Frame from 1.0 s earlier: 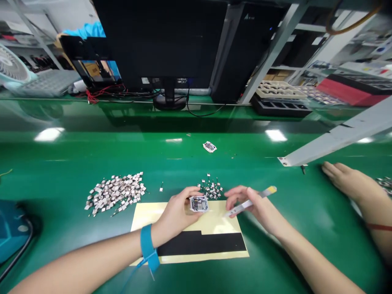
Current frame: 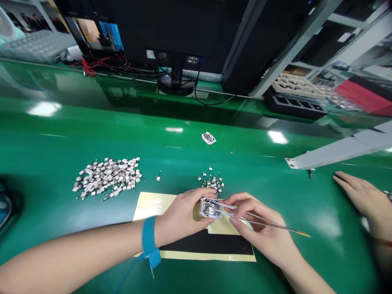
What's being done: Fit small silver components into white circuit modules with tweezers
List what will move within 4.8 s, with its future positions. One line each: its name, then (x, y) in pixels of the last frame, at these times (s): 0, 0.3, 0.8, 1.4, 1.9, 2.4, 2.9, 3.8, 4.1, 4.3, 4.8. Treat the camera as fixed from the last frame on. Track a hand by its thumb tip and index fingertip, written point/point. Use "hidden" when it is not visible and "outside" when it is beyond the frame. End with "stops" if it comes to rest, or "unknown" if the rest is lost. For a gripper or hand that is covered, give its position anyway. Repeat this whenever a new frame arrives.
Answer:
metal tweezers with yellow end: (260, 220) (262, 233) (270, 247) (269, 230) (266, 229) (275, 238) (272, 241) (272, 241) (273, 242) (274, 246) (275, 249)
white circuit module: (211, 208) (211, 208) (213, 207) (216, 212) (216, 212) (215, 214) stops
left hand: (214, 220)/(216, 194) (214, 219)/(217, 196) (215, 219)/(211, 214) (219, 229)/(208, 222) (218, 227)/(210, 229) (220, 232)/(212, 223) (220, 234)/(212, 222) (218, 237)/(216, 205) (218, 237)/(216, 207) (219, 238)/(216, 212) (219, 235)/(211, 220)
right hand: (231, 217)/(235, 220) (229, 222)/(230, 228) (236, 235)/(240, 230) (234, 223)/(241, 221) (232, 230)/(238, 227) (237, 237)/(246, 231) (235, 239)/(240, 234) (237, 239)/(242, 235) (237, 240)/(243, 236) (238, 241)/(243, 237) (237, 241)/(241, 239)

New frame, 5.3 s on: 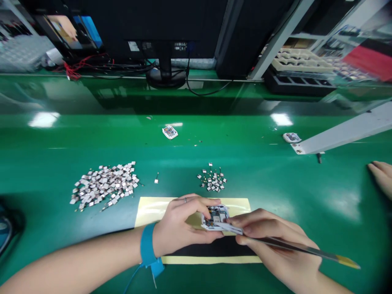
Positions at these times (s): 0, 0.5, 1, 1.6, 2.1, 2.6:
metal tweezers with yellow end: (282, 244) (308, 218) (299, 232) (291, 208) (266, 209) (271, 217)
white circuit module: (215, 217) (138, 122) (135, 119) stops
white circuit module: (170, 131) (170, 131) (163, 133) (204, 191) (210, 202) (216, 208)
left hand: (225, 239)/(214, 223) (148, 134)/(135, 134) (157, 136)/(166, 124) (211, 206)/(213, 174) (212, 215)/(216, 192) (219, 225)/(208, 217)
right hand: (242, 242)/(246, 242) (268, 206)/(280, 207) (259, 212)/(267, 215) (252, 204)/(261, 201) (235, 211)/(239, 207) (237, 222)/(244, 215)

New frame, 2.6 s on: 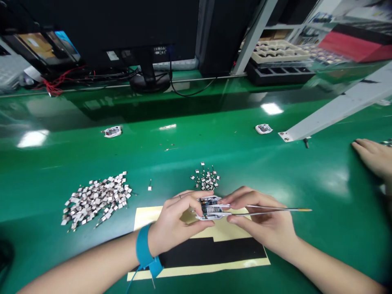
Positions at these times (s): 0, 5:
white circuit module: (210, 207) (215, 225)
left hand: (214, 225)/(202, 218) (220, 244)/(209, 227)

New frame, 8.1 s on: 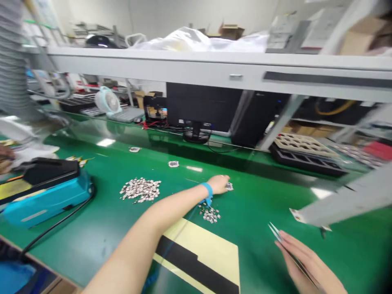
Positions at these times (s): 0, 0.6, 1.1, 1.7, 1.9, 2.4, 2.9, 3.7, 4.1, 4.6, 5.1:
metal tweezers with yellow end: (305, 263) (290, 244) (241, 219) (247, 236) (244, 225) (233, 221) (235, 223) (236, 229) (237, 227) (235, 237) (237, 243)
white circuit module: (228, 186) (223, 181) (209, 211) (212, 215) (212, 212) (210, 211) (207, 218) (207, 216) (205, 219) (205, 218) (204, 216)
left hand: (229, 185)/(228, 180) (226, 188)/(227, 175) (210, 222)/(213, 201) (208, 224)/(210, 221) (205, 221)/(205, 220) (205, 216)/(200, 217) (206, 232)/(200, 230) (204, 232)/(202, 229) (204, 237)/(202, 227) (207, 236)/(202, 226) (206, 234)/(202, 225)

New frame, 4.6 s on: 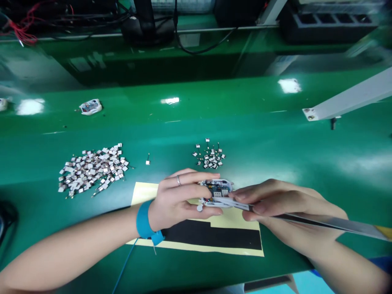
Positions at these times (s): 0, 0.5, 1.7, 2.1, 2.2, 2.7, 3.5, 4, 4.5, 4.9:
metal tweezers with yellow end: (294, 218) (295, 223) (292, 223) (289, 208) (234, 217) (220, 187) (217, 212) (210, 217) (222, 191) (239, 176)
white circuit module: (217, 192) (217, 192) (218, 192) (183, 124) (172, 108) (123, 111) stops
small silver wired component: (148, 162) (148, 162) (148, 162) (148, 162) (148, 162) (148, 162) (200, 172) (201, 175) (201, 177) (207, 188)
left hand: (227, 213)/(213, 202) (226, 213)/(213, 201) (226, 214)/(216, 200) (184, 138)/(175, 136) (171, 115)/(165, 117) (149, 134)/(160, 122) (200, 174)/(206, 174) (199, 177)/(204, 177) (200, 180)/(202, 176) (206, 192)/(209, 188)
right hand: (252, 216)/(256, 215) (254, 217)/(252, 215) (248, 214)/(249, 215) (241, 225)/(241, 216) (222, 230)/(223, 224) (210, 202)/(211, 195) (231, 214)/(235, 221) (215, 205)/(205, 205) (212, 198)/(214, 200) (209, 193)/(212, 194)

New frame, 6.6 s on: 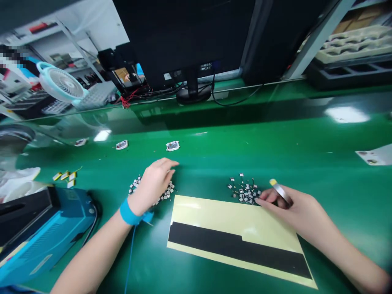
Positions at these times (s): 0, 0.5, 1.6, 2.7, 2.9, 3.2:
metal tweezers with yellow end: (281, 193) (265, 238) (257, 240) (263, 215) (265, 217) (273, 210)
small silver wired component: hidden (171, 175) (238, 211) (240, 219) (242, 223) (243, 223)
left hand: (176, 173)/(181, 168) (173, 172)/(171, 173) (243, 218)/(240, 211) (238, 221)/(244, 213) (240, 227)/(247, 221) (243, 229)/(247, 217)
right hand: (258, 200)/(271, 206) (255, 234)/(266, 243) (253, 237)/(252, 240) (244, 223)/(248, 228) (244, 227)/(254, 232) (247, 226)/(253, 225)

